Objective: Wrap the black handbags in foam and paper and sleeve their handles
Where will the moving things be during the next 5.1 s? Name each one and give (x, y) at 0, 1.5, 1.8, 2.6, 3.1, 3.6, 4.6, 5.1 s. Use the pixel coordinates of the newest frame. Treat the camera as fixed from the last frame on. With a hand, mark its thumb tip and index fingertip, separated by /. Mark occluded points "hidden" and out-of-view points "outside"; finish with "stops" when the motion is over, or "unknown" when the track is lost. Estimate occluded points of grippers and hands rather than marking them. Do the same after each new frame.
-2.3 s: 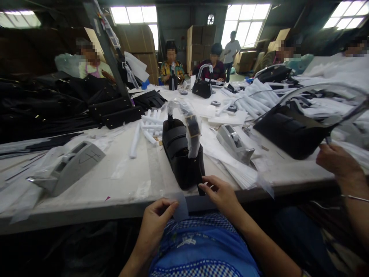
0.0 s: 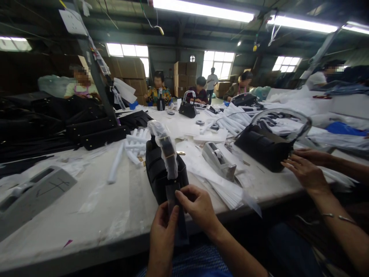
black handbag with wrapped handle: (165, 171) (165, 172) (164, 172) hidden hidden (150, 175) (149, 178) (149, 173)
translucent strap sleeve: (176, 214) (171, 225) (170, 209) hidden hidden (145, 204) (141, 216) (142, 215)
left hand: (177, 203)/(174, 199) (162, 213)/(167, 209) (176, 211)/(176, 210) unknown
right hand: (177, 192)/(178, 197) (172, 191)/(173, 201) (175, 192)/(174, 199) (225, 156)/(227, 162) (236, 149)/(232, 157) (231, 175)/(232, 179) (145, 211)/(143, 212) (145, 208)/(141, 211)

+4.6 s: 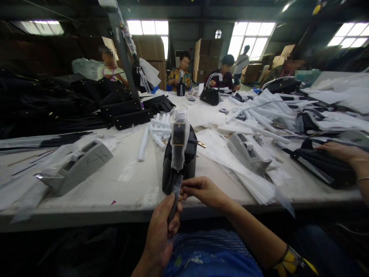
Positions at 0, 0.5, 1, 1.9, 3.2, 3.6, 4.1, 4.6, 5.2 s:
black handbag with wrapped handle: (179, 162) (180, 157) (181, 158) (182, 161) (190, 154) (194, 161) (195, 161) (196, 157) (194, 161)
translucent strap sleeve: (175, 195) (176, 194) (181, 191) (183, 190) hidden hidden hidden hidden hidden
translucent strap sleeve: hidden hidden hidden hidden hidden hidden (120, 162) (170, 218) (159, 233)
left hand: (175, 195)/(181, 199) (178, 194)/(182, 202) (182, 195)/(186, 201) (184, 192)/(189, 199) (175, 189)/(171, 188) (135, 157)/(129, 156) (129, 152)/(128, 151) (177, 199)/(177, 195) (164, 228)/(161, 226)
right hand: (182, 191)/(177, 191) (178, 188)/(174, 190) (182, 202)/(172, 191) (197, 96)/(178, 110) (177, 186)/(169, 185) (188, 190)/(186, 191) (187, 196)/(184, 193) (183, 199)/(180, 198) (183, 199)/(184, 202)

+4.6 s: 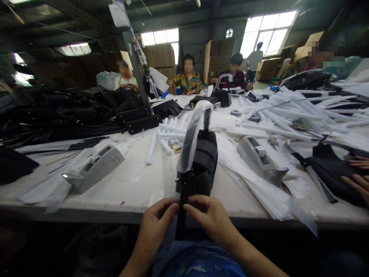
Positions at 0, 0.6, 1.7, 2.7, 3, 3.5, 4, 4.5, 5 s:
black handbag with wrapped handle: (199, 163) (196, 168) (194, 168) (194, 164) (192, 164) (191, 167) (195, 162) (197, 170) hidden
translucent strap sleeve: (171, 225) (161, 238) (159, 252) (177, 209) (178, 202) (177, 200) (178, 207) (180, 200) hidden
left hand: (178, 205)/(179, 201) (166, 233)/(164, 231) (166, 233)/(168, 227) (175, 198)/(179, 196) (176, 207)/(177, 202) (172, 224)/(178, 212) (174, 207)/(178, 204) (184, 213)/(178, 206) unknown
right hand: (184, 206)/(182, 205) (184, 207)/(185, 209) (178, 205)/(180, 206) (180, 193)/(182, 202) (180, 190)/(183, 203) (175, 196)/(181, 212) (177, 191)/(180, 207) (270, 156)/(271, 161) (296, 160)/(285, 166)

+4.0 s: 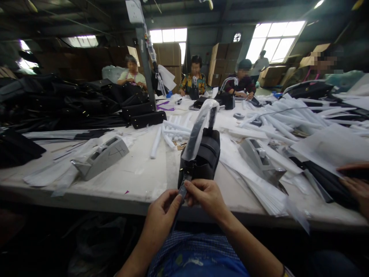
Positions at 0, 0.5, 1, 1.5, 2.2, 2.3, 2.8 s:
black handbag with wrapped handle: (200, 156) (200, 165) hidden hidden (201, 163) stops
left hand: (179, 195)/(181, 194) (187, 201)/(180, 197) unknown
right hand: (183, 180)/(184, 196) (269, 156)/(270, 161) (294, 160)/(283, 166) (264, 183)/(259, 185) (188, 195)/(187, 205) (189, 197)/(186, 205) (190, 195)/(185, 196)

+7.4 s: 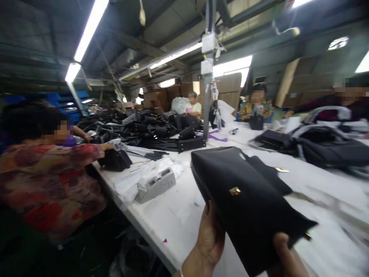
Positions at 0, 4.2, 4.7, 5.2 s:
black handbag with gold clasp: (248, 204) (235, 243) stops
black handle strap in sleeve: hidden (204, 155) (280, 179) (257, 220)
left hand: (214, 201)/(220, 193) (211, 158)/(209, 156) (277, 180)/(259, 183) (247, 232)/(229, 215)

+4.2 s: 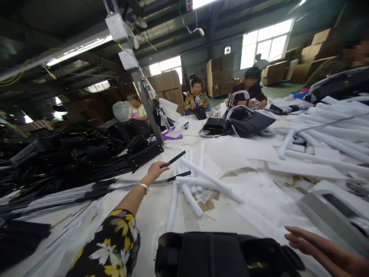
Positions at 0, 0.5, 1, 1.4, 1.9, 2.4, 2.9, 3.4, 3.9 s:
black handle strap in sleeve: (161, 165) (241, 196) hidden hidden outside outside outside outside outside
left hand: (170, 166)/(168, 164) (239, 204)/(221, 208) unknown

